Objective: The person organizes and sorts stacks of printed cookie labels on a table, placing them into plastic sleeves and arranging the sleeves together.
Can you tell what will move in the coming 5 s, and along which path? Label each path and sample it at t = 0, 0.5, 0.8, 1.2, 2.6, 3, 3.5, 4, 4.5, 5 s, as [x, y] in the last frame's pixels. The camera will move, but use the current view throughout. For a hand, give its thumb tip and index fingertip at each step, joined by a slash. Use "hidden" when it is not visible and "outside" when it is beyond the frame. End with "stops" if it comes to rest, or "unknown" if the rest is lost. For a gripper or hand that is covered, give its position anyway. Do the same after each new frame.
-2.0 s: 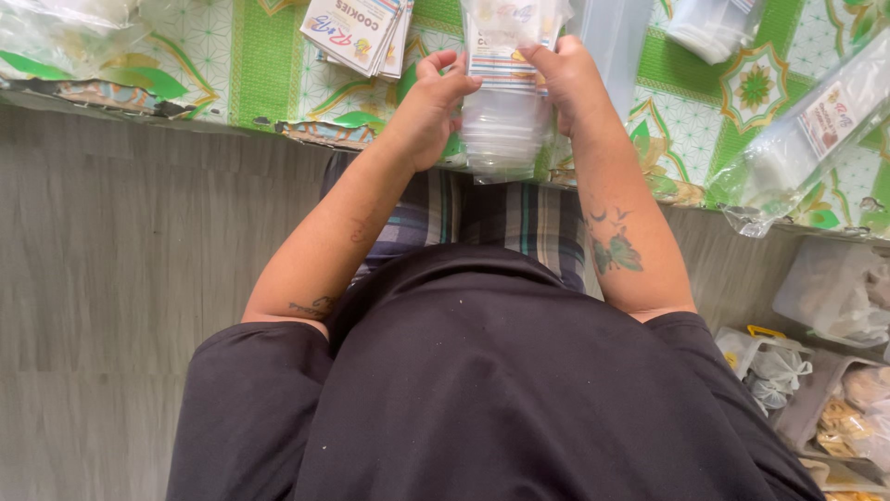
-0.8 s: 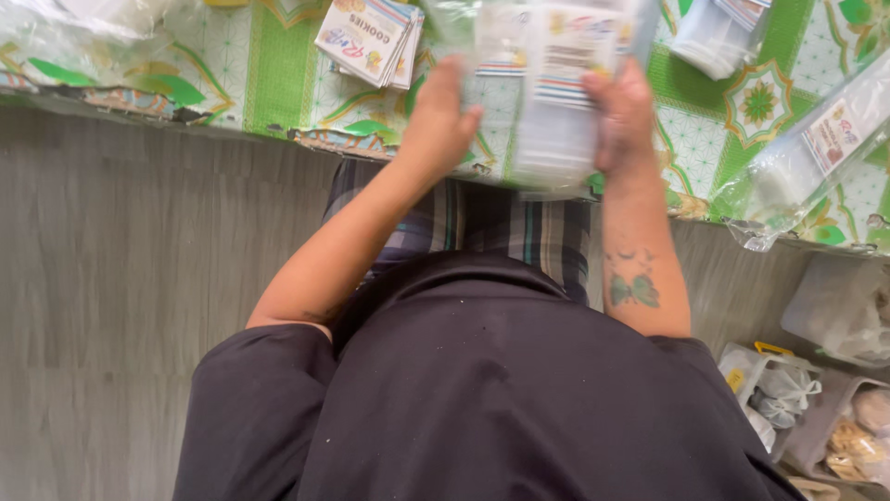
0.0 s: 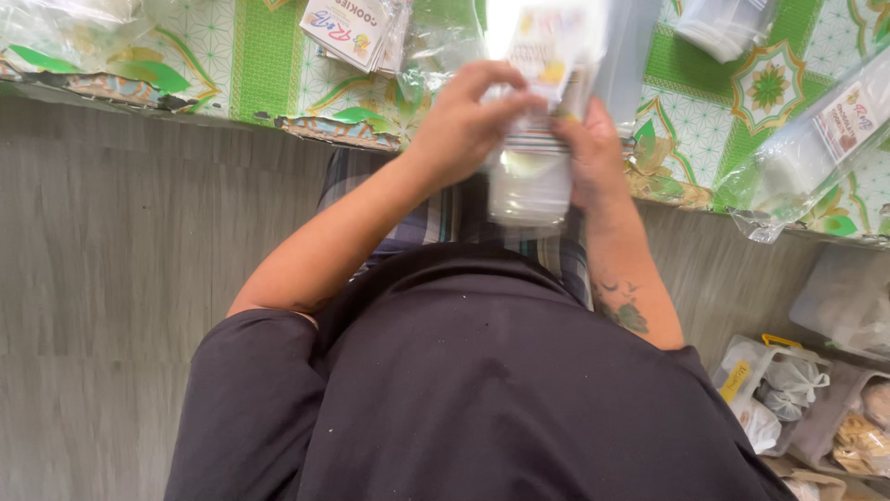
stack of clear bags with Coconut Cookies labels: [542, 90] [552, 86] [538, 71] [520, 65] [509, 61] [526, 89] stops
crinkled clear plastic outer sleeve: [445, 58] [392, 21] [334, 12] [302, 10] outside stops
left hand: [515, 121]/[534, 96] [467, 93]/[465, 71] [416, 40]/[432, 22] [386, 45]/[415, 33] outside outside outside outside [507, 19]/outside [500, 15]/outside
right hand: [559, 118]/[559, 90] [556, 107]/[568, 75] [550, 109]/[574, 65] [545, 120]/[565, 65] [505, 187]/[547, 88] [517, 217]/[585, 155] [522, 187]/[585, 137] [520, 187]/[597, 148] [531, 183]/[565, 145] [525, 183]/[551, 157]

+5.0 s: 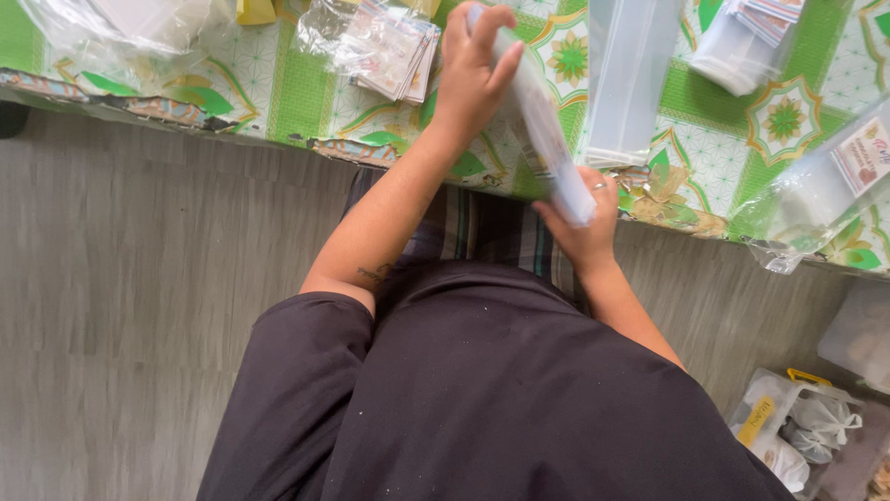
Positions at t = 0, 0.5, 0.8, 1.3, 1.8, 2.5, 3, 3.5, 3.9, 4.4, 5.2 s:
stack of clear bags with Coconut Cookies labels: [535, 118] [589, 124] [570, 132] [512, 102] [532, 101] [612, 140] [575, 181] [631, 110] [652, 79] [552, 137] [731, 43]
crinkled clear plastic outer sleeve: [355, 39] [355, 39] [355, 39] [355, 39] [355, 39] [355, 39] [485, 28] [574, 18] [578, 43] [496, 92] [638, 36]
left hand: [519, 50]/[503, 26] [541, 64]/[508, 24] [538, 79]/outside [540, 138]/[507, 28] [568, 180]/[543, 84] [374, 106]/[368, 97] [449, 15]/outside [540, 30]/[572, 18] [569, 161]/[584, 128] [453, 6]/outside [603, 101]/[656, 83]
right hand: [539, 205]/[565, 181] [590, 194]/[626, 156] [585, 189]/[598, 166] [562, 188]/[541, 164] [503, 232]/[551, 134] [584, 242]/[571, 155] [576, 259]/[570, 178] [589, 206]/[604, 107] [544, 132]/[636, 54] [537, 223]/[546, 135] [579, 237]/[649, 136]

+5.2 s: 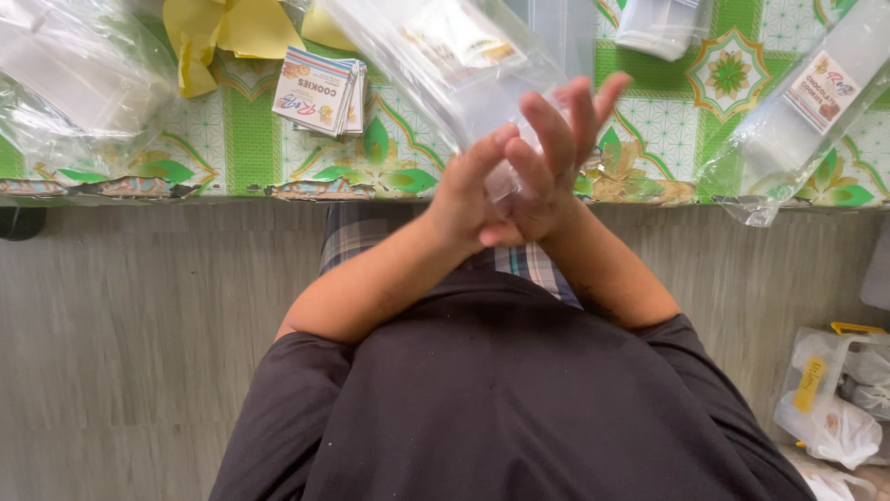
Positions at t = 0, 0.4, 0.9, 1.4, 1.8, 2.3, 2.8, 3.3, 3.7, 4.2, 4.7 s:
stack of clear bags with Coconut Cookies labels: [452, 63] [458, 104] [638, 105] [799, 97] [851, 99] [830, 61] stops
crinkled clear plastic outer sleeve: [445, 58] [454, 101] [633, 106] [791, 107] [843, 108] [825, 73] stops
stack of clear bags with Cookies labels: [659, 19] [659, 19] [659, 19] [659, 19] [659, 19] [659, 19] [640, 14] [666, 38] [669, 120] [493, 75] [440, 80]
bunch of plain clear bags: [559, 42] [559, 42] [559, 42] [559, 42] [559, 42] [559, 42] [559, 42] [559, 42] [559, 42] [562, 50] [622, 52]
thin stack of plain clear bags: hidden hidden hidden hidden hidden hidden hidden hidden hidden [574, 47] [652, 61]
left hand: [475, 113]/[536, 81] [488, 203]/[522, 157] [541, 229]/[525, 158] [583, 242]/[607, 139] [542, 210]/[568, 131] [498, 205]/[512, 135] [483, 206]/[493, 144] [535, 201]/[541, 158] [693, 138]/[674, 152] [464, 95]/[471, 63] [449, 124]/[444, 90]
right hand: [491, 243]/[511, 138] [587, 119]/[544, 91] [587, 167]/[597, 133] [780, 108]/[794, 98] [872, 119]/outside [772, 24]/[813, 17] outside [636, 42]/[699, 1] [634, 162]/[685, 124] [525, 112]/[573, 43] [550, 91]/[585, 32]

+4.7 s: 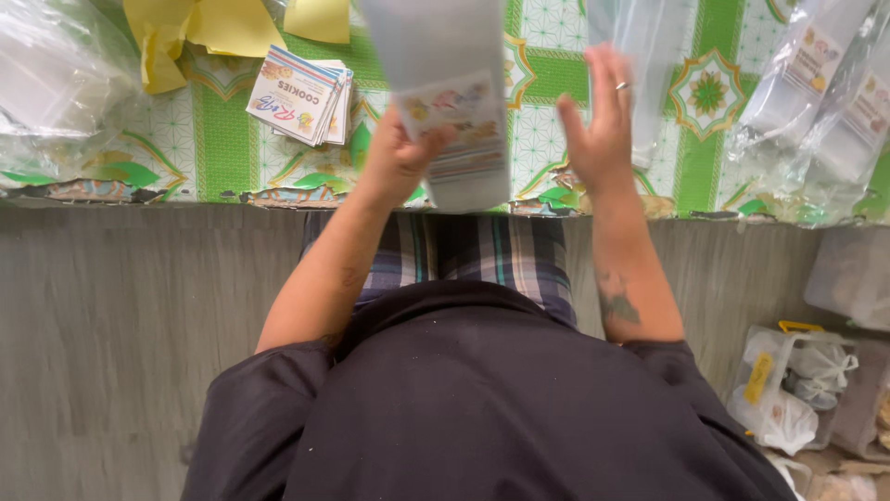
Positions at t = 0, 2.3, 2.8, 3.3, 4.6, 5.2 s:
stack of clear bags with Cookies labels: [448, 90] [573, 82] [576, 82] [556, 66] [524, 70] [524, 70]
bunch of plain clear bags: [626, 63] [646, 77] [646, 77] [646, 77] [588, 121] [429, 144]
thin stack of plain clear bags: [651, 70] [629, 77] stops
right hand: [550, 97]/[587, 39] [559, 128]/[563, 102] [561, 132]/[566, 103] [570, 89]/[613, 51] [599, 186]/[620, 95] [551, 162]/[499, 122]

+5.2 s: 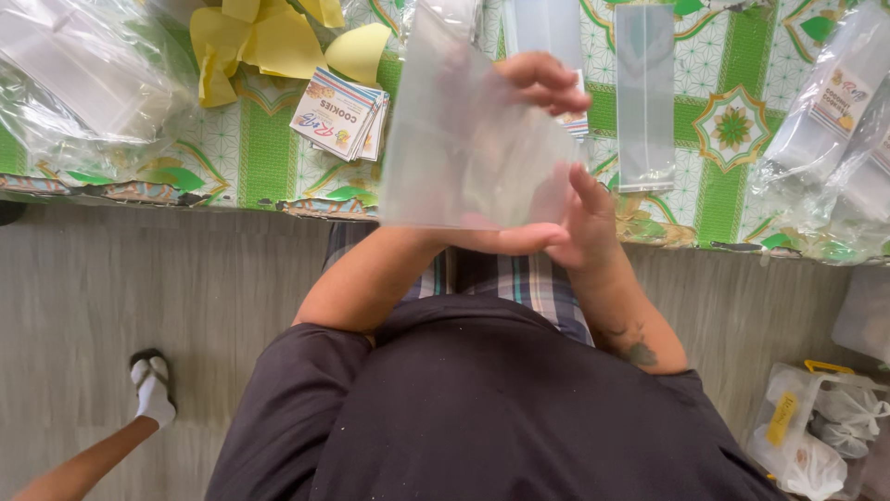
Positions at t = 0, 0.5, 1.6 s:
bunch of plain clear bags: [466, 146] [516, 171] [499, 169]
small crinkled plastic packet: [445, 17] [445, 17] [492, 56]
left hand: [552, 242]/[546, 66] [424, 98]/[437, 62] [457, 64]/[501, 61]
right hand: [582, 165]/[532, 130] [586, 217]/[586, 190] [563, 227]/[558, 203]

